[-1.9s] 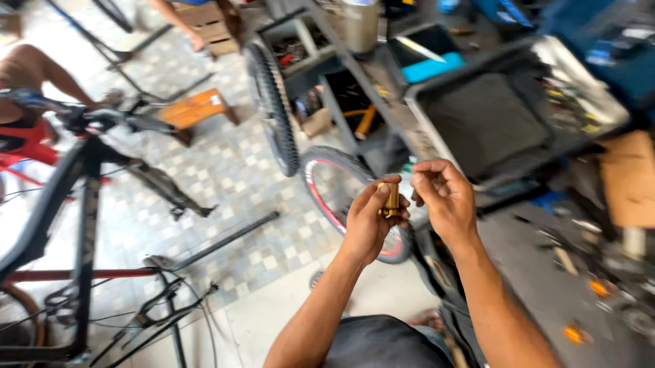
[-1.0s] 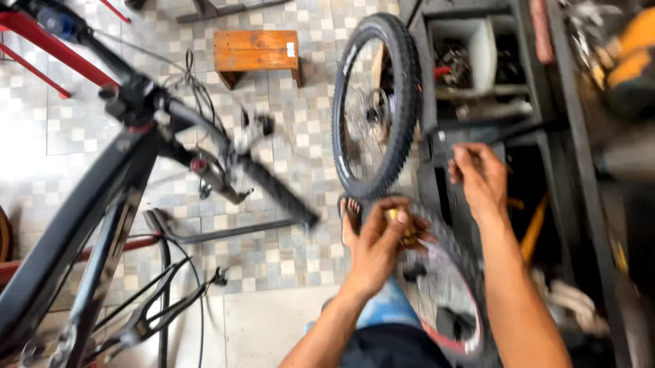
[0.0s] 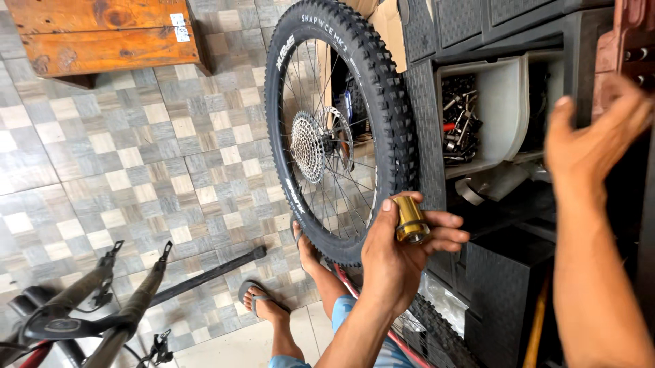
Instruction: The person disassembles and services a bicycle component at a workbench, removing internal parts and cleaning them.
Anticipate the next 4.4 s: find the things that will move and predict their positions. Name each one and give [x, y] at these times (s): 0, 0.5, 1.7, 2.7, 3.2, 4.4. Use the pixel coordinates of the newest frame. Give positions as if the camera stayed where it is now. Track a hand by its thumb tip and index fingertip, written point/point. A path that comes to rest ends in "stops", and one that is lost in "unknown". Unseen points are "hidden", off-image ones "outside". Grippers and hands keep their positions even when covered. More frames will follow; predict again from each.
gold freehub body: [409, 220] [416, 200] [390, 227] outside outside outside
left hand: [385, 201]/[420, 199] [395, 184]/[432, 182] [377, 216]/[382, 209] outside outside outside
right hand: [566, 108]/[605, 90] [498, 112]/[522, 94] [565, 100]/[589, 102] outside outside outside

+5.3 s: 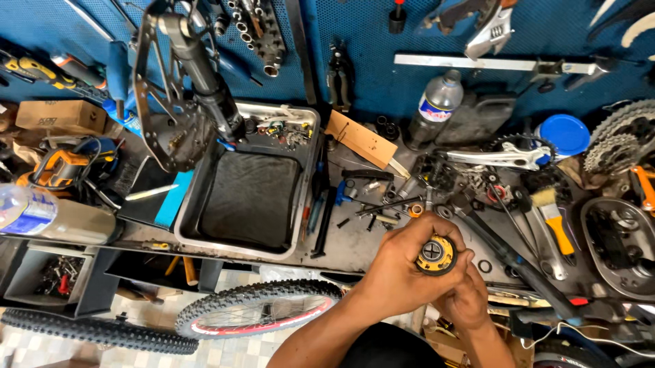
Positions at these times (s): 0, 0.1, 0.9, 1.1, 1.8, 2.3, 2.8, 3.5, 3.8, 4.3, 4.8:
gold freehub body: [435, 256] [427, 249] [418, 198] [409, 189] [407, 174] [404, 177] [406, 180] [407, 184] [408, 185] [405, 190] [406, 193]
dark cylindrical bearing puller tool: [433, 251] [428, 249] [408, 208] [399, 198] [398, 186] [395, 187] [399, 187] [399, 192] [399, 192] [397, 196] [397, 198]
left hand: [469, 260]/[455, 241] [460, 254]/[447, 235] [455, 186]/[431, 180] [445, 171]/[424, 170] [444, 160]/[421, 158] [442, 166]/[419, 161] [442, 168]/[420, 163] [444, 171]/[420, 166] [445, 173]/[423, 167] [446, 178]/[422, 173] [447, 179]/[424, 181]
right hand: [458, 265]/[430, 247] [449, 264]/[426, 244] [413, 222]/[408, 208] [409, 219]/[407, 198] [413, 213]/[410, 199] [411, 213]/[410, 193] [409, 214]/[411, 203] [412, 214]/[410, 205] [412, 212]/[412, 196] [420, 220]/[411, 194] [415, 217]/[414, 197]

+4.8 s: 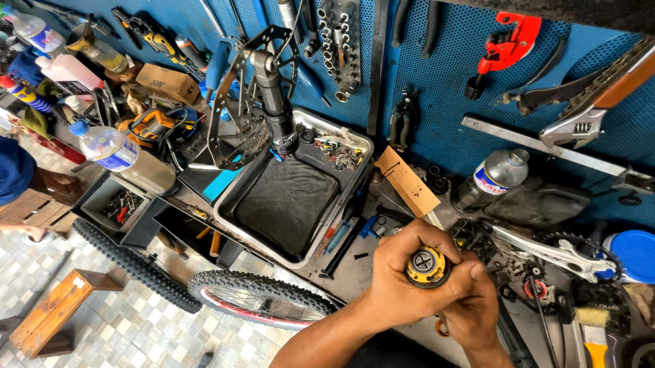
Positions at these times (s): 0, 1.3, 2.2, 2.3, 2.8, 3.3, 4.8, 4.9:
gold freehub body: [426, 267] [441, 284] [442, 283] [445, 289] [446, 287] [450, 292] [452, 286] [450, 282]
dark cylindrical bearing puller tool: [423, 263] [438, 279] [441, 279] [445, 283] [445, 282] [449, 286] [449, 282] [447, 278]
left hand: [475, 271]/[450, 262] [488, 303]/[462, 284] [493, 308]/[466, 286] [494, 311]/[468, 289] [496, 311]/[470, 287] [499, 316]/[473, 292] [496, 298]/[470, 285] [494, 296]/[468, 284]
right hand: [434, 290]/[441, 268] [467, 285]/[434, 266] [436, 308]/[433, 272] [472, 288]/[439, 265] [466, 297]/[441, 273] [471, 294]/[449, 279] [457, 286]/[427, 284] [457, 283]/[429, 281]

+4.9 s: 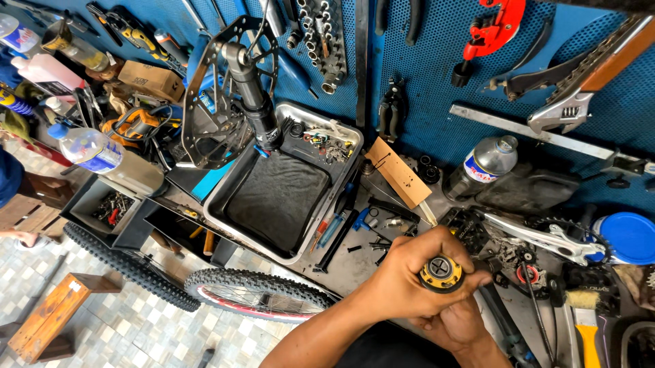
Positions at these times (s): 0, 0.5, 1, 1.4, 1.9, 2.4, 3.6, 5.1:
gold freehub body: [441, 273] [414, 230] [406, 235] [404, 238] [437, 244] [472, 260] [459, 249] [432, 250]
dark cylindrical bearing puller tool: [440, 268] [413, 226] [405, 231] [404, 235] [430, 242] [463, 257] [449, 250] [448, 249]
left hand: [485, 284]/[459, 273] [446, 237]/[428, 226] [433, 240]/[417, 229] [431, 242]/[416, 231] [463, 256]/[451, 239] [503, 274]/[490, 256] [473, 272]/[480, 235] [452, 263]/[446, 247]
right hand: [450, 272]/[423, 271] [418, 240]/[408, 254] [412, 238]/[394, 251] [409, 238]/[395, 252] [434, 244]/[416, 256] [468, 260]/[449, 262] [463, 254]/[439, 250] [455, 252]/[469, 253]

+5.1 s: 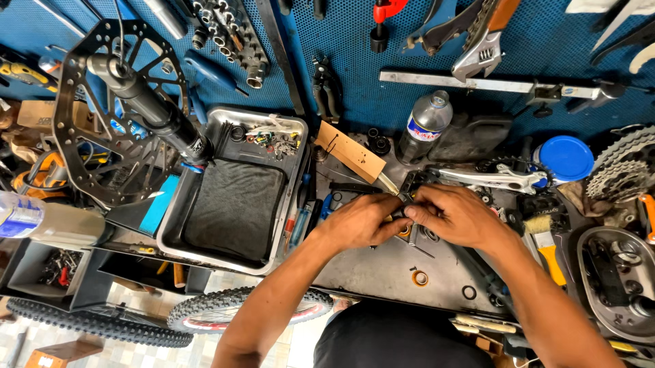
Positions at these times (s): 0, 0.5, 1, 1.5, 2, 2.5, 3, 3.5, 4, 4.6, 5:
dark cylindrical bearing puller tool: [403, 211] [402, 207] [400, 211] [408, 207] [410, 208] [405, 205] [388, 207] [392, 213] [389, 215] [386, 211] [384, 209]
hammer with long dark handle: [485, 274] [485, 274] [485, 274] [485, 274] [485, 274] [485, 274] [496, 283] [501, 278] [478, 249] [469, 238] [533, 225]
left hand: [408, 224]/[401, 210] [404, 222]/[392, 210] [406, 226]/[407, 209] [407, 222]/[401, 207] [403, 226]/[400, 213] [408, 222]/[400, 211] [414, 216]/[399, 216] [410, 216]/[393, 208] [403, 220]/[402, 208] [414, 226]/[414, 216] [401, 213]/[393, 220]
right hand: [409, 212]/[423, 209] [407, 204]/[410, 214] [406, 211]/[422, 209] [413, 201]/[418, 209] [409, 216]/[421, 209] [408, 204]/[411, 217] [444, 231]/[463, 211] [471, 255]/[482, 247] [440, 239]/[451, 219] [442, 240]/[443, 211] [484, 223]/[500, 209]

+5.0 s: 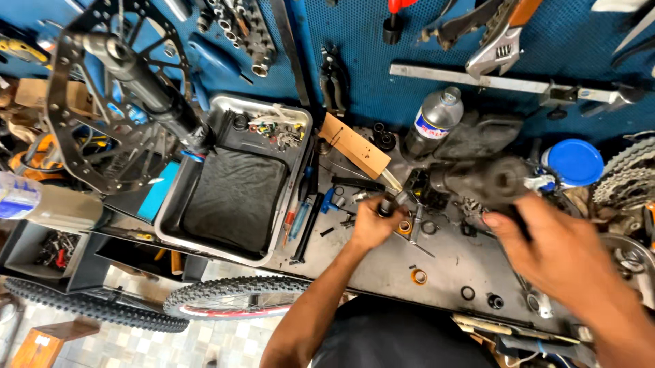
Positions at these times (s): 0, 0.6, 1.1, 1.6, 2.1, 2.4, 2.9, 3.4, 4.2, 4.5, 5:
gold freehub body: [384, 210] [387, 217] [391, 221] [395, 225] [399, 229] [400, 227] [437, 221] [421, 218] [405, 222] [404, 223] [372, 217]
dark cylindrical bearing puller tool: [387, 204] [393, 212] [398, 223] [403, 234] [405, 227] [407, 225] [438, 220] [430, 219] [417, 217] [427, 217] hidden
hammer with long dark handle: [548, 230] [536, 291] [544, 313] stops
left hand: [404, 209]/[396, 216] [407, 218]/[398, 217] [414, 244]/[416, 224] [414, 249]/[410, 233] [405, 241]/[397, 229] [402, 245]/[399, 230] [442, 244]/[437, 202] [430, 242]/[419, 190] [426, 232]/[421, 224] [424, 233]/[418, 217] [381, 195]/[387, 195]
right hand: [491, 225]/[509, 211] [486, 270]/[495, 254] [407, 241]/[416, 222] [402, 232]/[411, 226] [410, 224]/[416, 217] [412, 225]/[416, 218] [461, 197]/[443, 201] [445, 205]/[433, 208] [423, 209]/[424, 214] [429, 220]/[426, 207] [487, 181]/[486, 182]

